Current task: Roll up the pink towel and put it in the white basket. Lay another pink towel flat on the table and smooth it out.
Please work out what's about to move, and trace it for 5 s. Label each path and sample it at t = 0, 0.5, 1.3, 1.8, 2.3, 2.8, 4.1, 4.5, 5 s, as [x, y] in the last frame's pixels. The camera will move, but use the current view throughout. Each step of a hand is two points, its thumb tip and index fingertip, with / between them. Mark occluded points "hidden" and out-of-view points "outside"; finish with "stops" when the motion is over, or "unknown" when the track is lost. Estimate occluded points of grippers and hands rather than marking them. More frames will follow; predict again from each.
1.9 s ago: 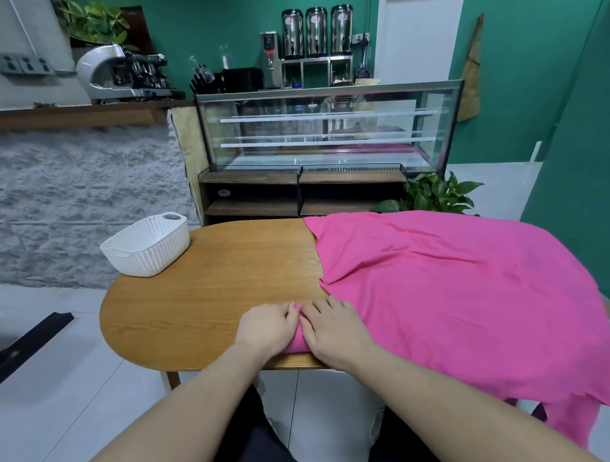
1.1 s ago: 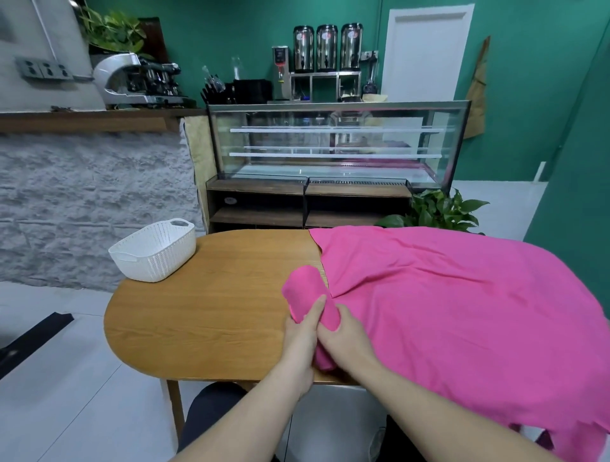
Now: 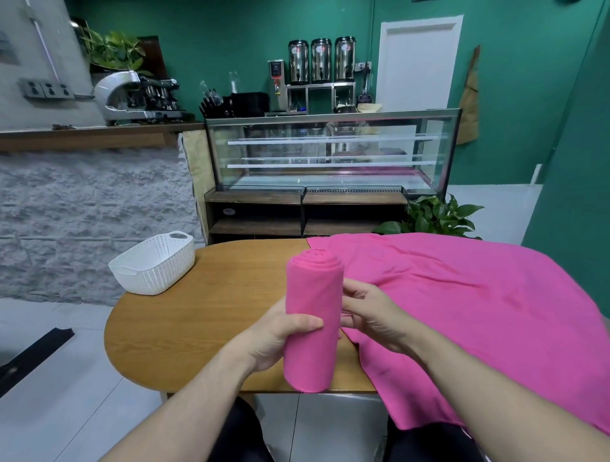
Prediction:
rolled pink towel: [313, 320] [308, 324] [309, 326] [293, 313] [259, 294] [192, 241] [169, 268] [157, 263] [157, 263]
left hand: [324, 329]/[335, 301] [320, 326]/[324, 304] [326, 337]/[329, 295] [308, 324]/[305, 289] [274, 302]/[273, 263] [208, 239]/[195, 219] [170, 257]/[179, 250] [214, 242]/[220, 239] [311, 291]/[310, 281]
right hand: [327, 296]/[313, 286] [352, 271]/[351, 274] [331, 307]/[330, 259] [311, 317]/[299, 281] [278, 299]/[275, 257] [243, 285]/[243, 262] [240, 279]/[232, 268] [281, 278]/[272, 268] [342, 309]/[356, 306]

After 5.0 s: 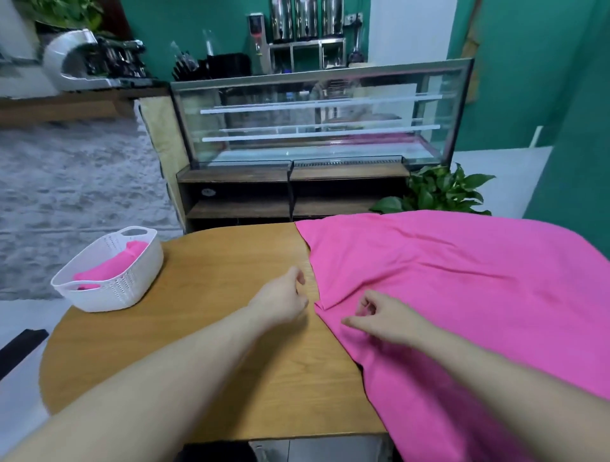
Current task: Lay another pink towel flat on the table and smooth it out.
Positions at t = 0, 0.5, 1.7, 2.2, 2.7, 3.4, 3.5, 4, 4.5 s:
large pink towel: [467, 300] [486, 308] [496, 302] [491, 307] [434, 287] [376, 260] [373, 258] [361, 265] [380, 279]
left hand: [303, 297]/[301, 284] [343, 309]/[332, 311] [309, 237]/[308, 240] [298, 233]/[294, 237] [279, 263]/[289, 267] [229, 222]/[225, 227] [257, 220]/[246, 229] [266, 245]/[263, 254] [259, 266]/[257, 256]
right hand: [342, 321]/[360, 316] [370, 321]/[378, 327] [408, 326]/[412, 305] [357, 235]/[348, 252] [269, 285]/[278, 300] [313, 309]/[324, 302] [314, 294]/[323, 293] [293, 255]/[296, 263] [297, 287]/[314, 282]

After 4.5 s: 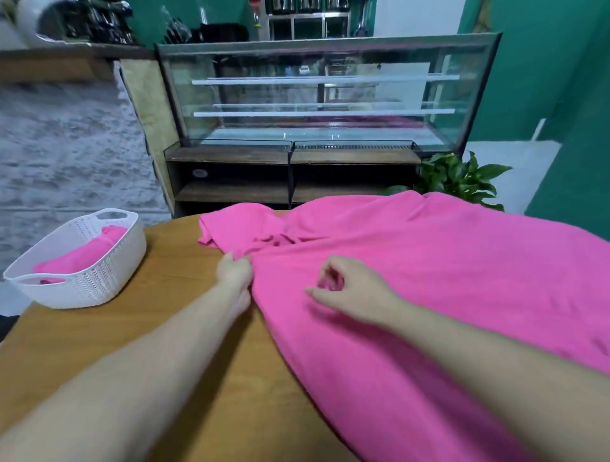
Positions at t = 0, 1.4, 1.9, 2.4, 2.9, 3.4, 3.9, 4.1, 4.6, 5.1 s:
large pink towel: [400, 281] [328, 287] [315, 285] [330, 282] [333, 287] [377, 316] [367, 391] [367, 391] [317, 309] [286, 276]
left hand: [258, 260]/[256, 249] [218, 318]/[211, 321] [350, 328]/[333, 311] [339, 326]/[368, 308] [345, 343]/[366, 318] [393, 366]/[365, 381] [373, 339]/[373, 337] [323, 314]/[328, 301] [242, 249]/[242, 235] [223, 218]/[213, 229]
right hand: [306, 290]/[325, 284] [364, 363]/[363, 337] [410, 352]/[393, 329] [360, 332]/[361, 291] [426, 270]/[405, 264] [510, 246]/[517, 280] [467, 391]/[454, 401] [424, 344]/[414, 350] [353, 269]/[339, 267] [296, 219]/[278, 216]

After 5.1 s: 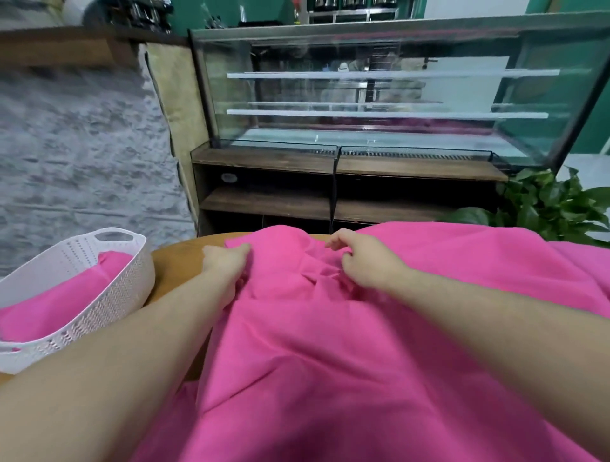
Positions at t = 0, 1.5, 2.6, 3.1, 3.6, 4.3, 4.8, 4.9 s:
large pink towel: [334, 338] [335, 307] [293, 312] [288, 316] [275, 314] [288, 315] [336, 321] [345, 319]
left hand: [251, 245]/[237, 257] [293, 264]/[288, 246] [245, 256]/[230, 242] [234, 225]/[241, 251] [260, 239]/[240, 241] [276, 235]/[280, 234] [391, 277]/[382, 258] [402, 280]/[390, 258]
right hand: [352, 256]/[326, 249] [319, 253]/[320, 241] [319, 221]/[317, 223] [294, 264]/[297, 266] [293, 267]/[298, 269] [278, 263]/[269, 255] [429, 254]/[429, 243] [465, 259]/[478, 253]

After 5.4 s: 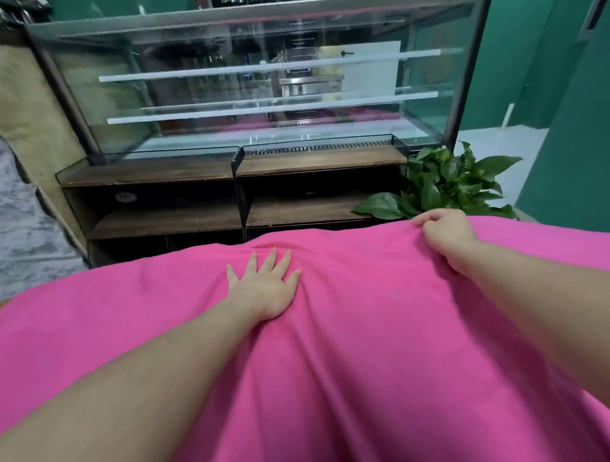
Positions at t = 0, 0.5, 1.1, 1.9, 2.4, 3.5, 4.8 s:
large pink towel: [286, 333] [295, 331] [265, 339] [195, 436] outside hidden hidden
left hand: [298, 268]/[288, 249] [288, 249]/[292, 242] [254, 265]/[243, 252] [239, 391]/[256, 366] outside unknown
right hand: [434, 228]/[410, 225] [418, 231]/[411, 215] [331, 261]/[329, 245] [299, 382]/[274, 348] outside unknown

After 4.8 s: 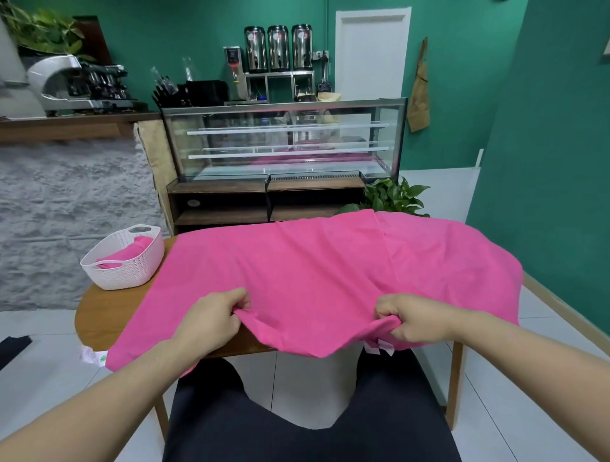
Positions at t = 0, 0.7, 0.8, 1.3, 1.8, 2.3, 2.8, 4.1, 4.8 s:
large pink towel: [272, 281] [272, 268] [272, 267] [271, 272] [272, 269] [275, 275] [275, 273] [278, 277] [279, 282]
left hand: [228, 319]/[246, 312] [211, 309]/[219, 303] [190, 306]/[206, 299] [220, 333]/[214, 293] [174, 317]/[186, 313] [213, 340]/[211, 303] [170, 331]/[191, 319] [168, 350]/[189, 335] [171, 364]/[190, 344]
right hand: [388, 330]/[397, 331] [381, 304]/[370, 297] [394, 300]/[388, 300] [386, 293]/[375, 283] [408, 291]/[396, 290] [396, 309]/[408, 304] [400, 301]/[389, 295] [407, 309]/[392, 310] [406, 320]/[393, 318]

